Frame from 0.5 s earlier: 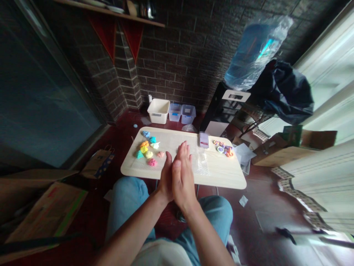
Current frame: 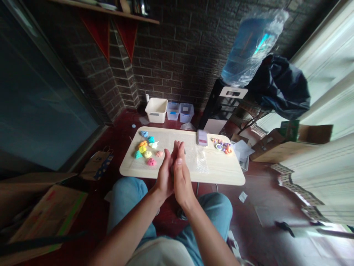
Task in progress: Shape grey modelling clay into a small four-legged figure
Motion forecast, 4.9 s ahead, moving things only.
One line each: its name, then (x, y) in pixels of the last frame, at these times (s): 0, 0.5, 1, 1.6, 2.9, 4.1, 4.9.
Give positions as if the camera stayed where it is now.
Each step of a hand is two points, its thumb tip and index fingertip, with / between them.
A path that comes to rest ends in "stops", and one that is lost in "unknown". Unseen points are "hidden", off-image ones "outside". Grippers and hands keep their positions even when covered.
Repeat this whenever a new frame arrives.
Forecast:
large grey clay lump: (173, 166) (175, 161) (177, 166) hidden (177, 175) (169, 172) hidden
left hand: (166, 150)/(179, 142) (171, 149)/(176, 139) (180, 151)/(182, 144) (167, 153)/(181, 147) (165, 156)/(173, 148) (155, 147)/(174, 139) (166, 146)/(181, 139)
right hand: (179, 159)/(182, 143) (198, 148)/(195, 136) (187, 156)/(189, 141) (176, 166)/(178, 149) (181, 159)/(181, 147) (177, 165)/(185, 145) (174, 160)/(183, 139)

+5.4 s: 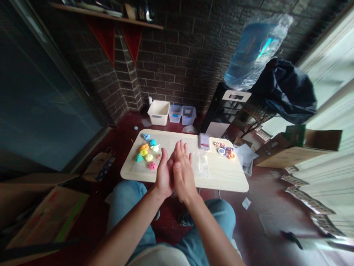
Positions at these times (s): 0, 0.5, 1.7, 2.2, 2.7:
left hand: (167, 150)/(181, 143) (165, 159)/(175, 151) (159, 163)/(173, 155) (165, 166)/(178, 158) (165, 167)/(177, 157)
right hand: (174, 161)/(179, 141) (165, 172)/(171, 151) (152, 198)/(155, 168) (161, 176)/(164, 155) (157, 184)/(165, 159)

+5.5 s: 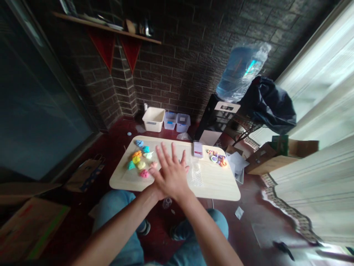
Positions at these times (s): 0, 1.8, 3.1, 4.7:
large grey clay lump: hidden hidden (166, 177) (164, 193)
left hand: (165, 158)/(171, 149) (159, 162)/(168, 153) (162, 163)/(170, 157) (165, 161)/(185, 166)
right hand: (151, 174)/(157, 150) (146, 184)/(146, 160) (166, 161)/(163, 152) (176, 157)/(166, 146)

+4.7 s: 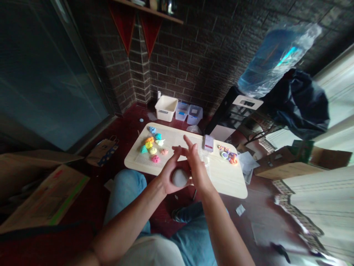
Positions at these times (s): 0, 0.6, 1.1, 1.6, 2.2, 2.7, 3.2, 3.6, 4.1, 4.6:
large grey clay lump: (179, 177) (177, 183) (180, 194) (179, 180) (184, 191) (177, 197) (185, 200) (177, 172) (192, 169) (195, 169)
left hand: (183, 149)/(202, 156) (185, 151)/(206, 155) (189, 156)/(209, 153) (182, 146)/(206, 155) (188, 154)/(205, 158) (184, 154)/(206, 153) (185, 158)/(196, 155) (172, 142)/(194, 141) (187, 153)/(191, 158) (198, 164)/(195, 166)
right hand: (198, 145)/(186, 134) (186, 153)/(181, 139) (190, 162)/(185, 142) (195, 145)/(189, 137) (198, 154)/(182, 148) (190, 162)/(183, 141) (205, 172)/(193, 148) (187, 172)/(187, 157) (196, 165)/(192, 168) (199, 165)/(195, 168)

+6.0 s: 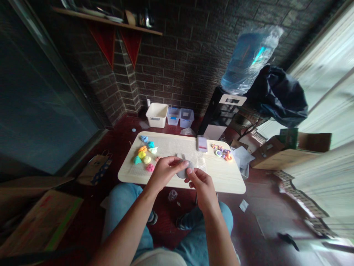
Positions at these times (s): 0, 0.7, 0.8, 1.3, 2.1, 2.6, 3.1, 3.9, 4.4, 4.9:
large grey clay lump: (184, 169) (186, 171) (189, 165) (191, 165) hidden hidden hidden hidden (190, 162) (190, 162)
small grey clay piece: (183, 156) (183, 156) (183, 156) (183, 156) (184, 154) (184, 153) (186, 158) (182, 164) (183, 173) (198, 157)
left hand: (188, 163)/(187, 165) (186, 160)/(188, 166) (178, 153)/(182, 160) (177, 158)/(175, 157) unknown
right hand: (188, 168)/(187, 178) (190, 164)/(188, 172) (193, 160)/(190, 166) (192, 163)/(192, 163) (184, 155)/(186, 153) (186, 155)/(185, 152) (186, 157)/(185, 157) (186, 165)/(183, 167) (186, 177)/(184, 177) (201, 154)/(200, 155)

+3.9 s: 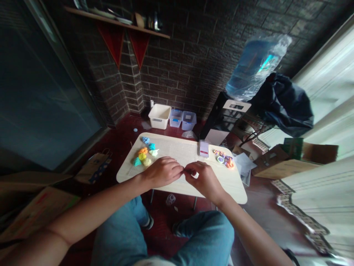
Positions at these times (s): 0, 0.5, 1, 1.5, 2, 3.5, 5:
small grey clay piece: (184, 171) (185, 181) (201, 164) (190, 175) (188, 181) hidden (168, 181)
left hand: (183, 172)/(181, 172) (180, 185)/(182, 186) (175, 168)/(173, 165) (183, 170)/(186, 177) (188, 180)/(191, 184) (169, 164)/(186, 157) (158, 157)/(179, 150)
right hand: (187, 172)/(185, 174) (188, 185)/(185, 185) (204, 161)/(203, 162) (192, 176)/(191, 177) (188, 185)/(187, 180) (192, 165)/(193, 146) (174, 186)/(175, 181)

